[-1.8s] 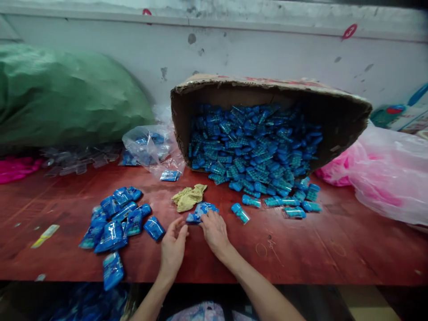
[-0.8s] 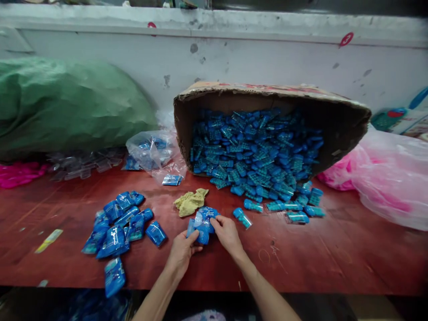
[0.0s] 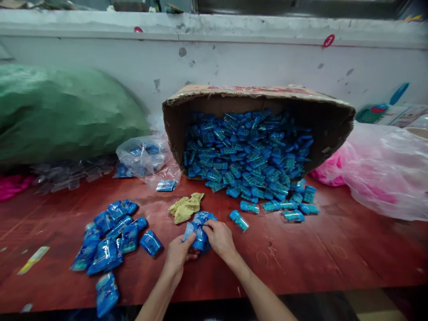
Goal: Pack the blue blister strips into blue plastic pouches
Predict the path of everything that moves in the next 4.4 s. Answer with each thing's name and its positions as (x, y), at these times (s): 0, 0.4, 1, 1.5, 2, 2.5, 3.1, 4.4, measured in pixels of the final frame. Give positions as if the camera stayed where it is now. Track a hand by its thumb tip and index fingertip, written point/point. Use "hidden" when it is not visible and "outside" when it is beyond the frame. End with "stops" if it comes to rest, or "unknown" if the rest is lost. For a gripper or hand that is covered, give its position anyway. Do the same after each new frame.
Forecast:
blue plastic pouch: (196, 236) (200, 236) (201, 241) (200, 244) (201, 239) (204, 236) (203, 242) (203, 245)
blue blister strip: (239, 220) (239, 220) (239, 220) (239, 220) (239, 220) (239, 220) (235, 211) (213, 247)
crumpled yellow cloth: (186, 207) (186, 207) (190, 199) (188, 204) stops
left hand: (198, 232)/(196, 238) (194, 243)/(190, 255) (185, 206)/(186, 197) (181, 228)/(175, 215) (202, 235)/(203, 236) (206, 231)/(205, 237) (202, 238)/(201, 246) (204, 238)/(204, 239)
right hand: (205, 226)/(203, 230) (213, 220)/(210, 217) (191, 204)/(188, 203) (208, 230)/(207, 233) (206, 237)/(205, 229) (211, 229)/(211, 241) (232, 215)/(232, 203) (216, 255)/(218, 238)

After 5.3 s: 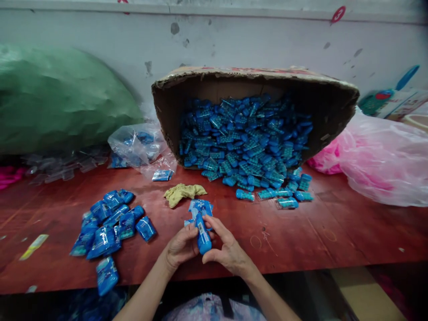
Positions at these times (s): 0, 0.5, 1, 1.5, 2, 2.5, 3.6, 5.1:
blue plastic pouch: (203, 235) (202, 233) (132, 220) stops
blue plastic pouch: hidden hidden (194, 230) (196, 227) (201, 225) (214, 223) (199, 225) (198, 221)
left hand: (200, 229)/(206, 224) (201, 228)/(206, 225) (162, 227)/(159, 217) (191, 220)/(180, 205) (193, 217)/(194, 217) (184, 191)/(180, 184) (198, 219)/(199, 222) (198, 222)/(197, 227)
right hand: (201, 258)/(205, 215) (203, 250)/(207, 215) (201, 228)/(199, 220) (204, 217)/(203, 220) (202, 220)/(203, 223) (215, 216)/(216, 222) (202, 221)/(202, 225) (244, 202)/(243, 190)

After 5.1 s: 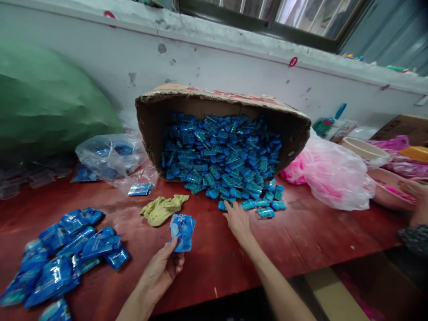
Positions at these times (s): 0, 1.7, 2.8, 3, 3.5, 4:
blue plastic pouch: (181, 239) hidden (185, 254) (184, 256) (181, 255) (76, 251)
blue blister strip: (226, 206) (201, 249) (187, 266) (189, 266) (187, 263) hidden
right hand: (228, 214)/(227, 202) (200, 250)/(208, 238) (187, 275)/(190, 234) (187, 278)/(186, 246) (188, 273)/(184, 247) (183, 249)/(180, 242)

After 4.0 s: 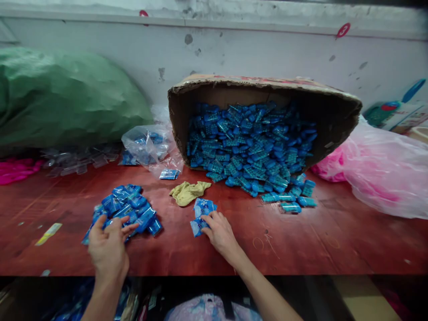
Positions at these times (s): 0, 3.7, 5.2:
blue plastic pouch: (199, 226) hidden (194, 236)
right hand: (205, 228)/(202, 222) (296, 202)/(290, 197) (205, 235)/(201, 221)

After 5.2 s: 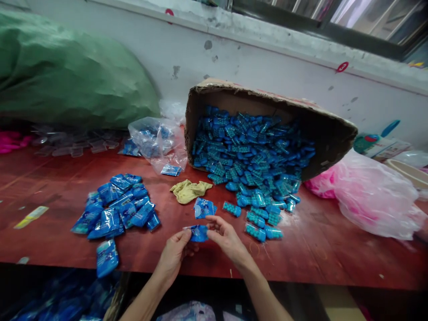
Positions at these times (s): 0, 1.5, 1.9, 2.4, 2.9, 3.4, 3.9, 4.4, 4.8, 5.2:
blue plastic pouch: (197, 234) (195, 237) (195, 237) (197, 237) (202, 229) (202, 232) (205, 231) (206, 231) (211, 237) (212, 239)
blue blister strip: (232, 209) (211, 241) (211, 241) (210, 242) (210, 237) (207, 238) (207, 239) (207, 239) (210, 246) hidden
left hand: (193, 231)/(198, 235) (189, 229)/(192, 236) (190, 228)/(190, 236) (194, 226)/(192, 232) (201, 225)/(202, 227) (202, 229)/(205, 225) (204, 229)/(206, 229) (205, 227)/(209, 228) (210, 236)/(216, 231) (212, 239)/(218, 232)
right hand: (208, 233)/(205, 219) (209, 247)/(205, 230) (208, 249)/(205, 232) (207, 249)/(207, 234) (212, 241)/(210, 229) (213, 240)/(212, 229) (209, 250)/(213, 228) (212, 248)/(215, 230) (211, 261)/(217, 224) (214, 265)/(215, 224)

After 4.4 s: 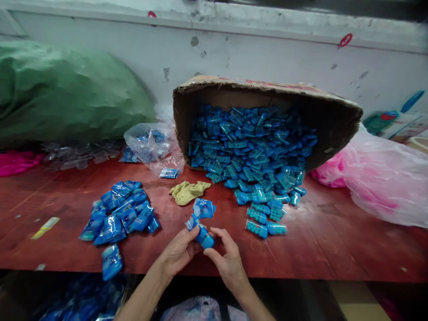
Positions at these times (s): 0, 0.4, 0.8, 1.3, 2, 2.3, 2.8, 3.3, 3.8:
blue plastic pouch: (201, 232) (205, 238) (206, 241) (207, 238) stops
left hand: (200, 228)/(204, 229) (205, 237)/(212, 232) (207, 240)/(213, 233) (208, 235)/(213, 235) (201, 230)/(200, 224) (196, 224)/(200, 223) (202, 229)/(202, 232) (201, 235)/(204, 233) (202, 229)/(205, 229)
right hand: (207, 249)/(209, 231) (205, 263)/(211, 225) (208, 266)/(209, 225) (212, 250)/(210, 227) (211, 244)/(211, 230) (206, 247)/(206, 232) (207, 251)/(205, 235) (212, 249)/(211, 229) (211, 246)/(209, 231)

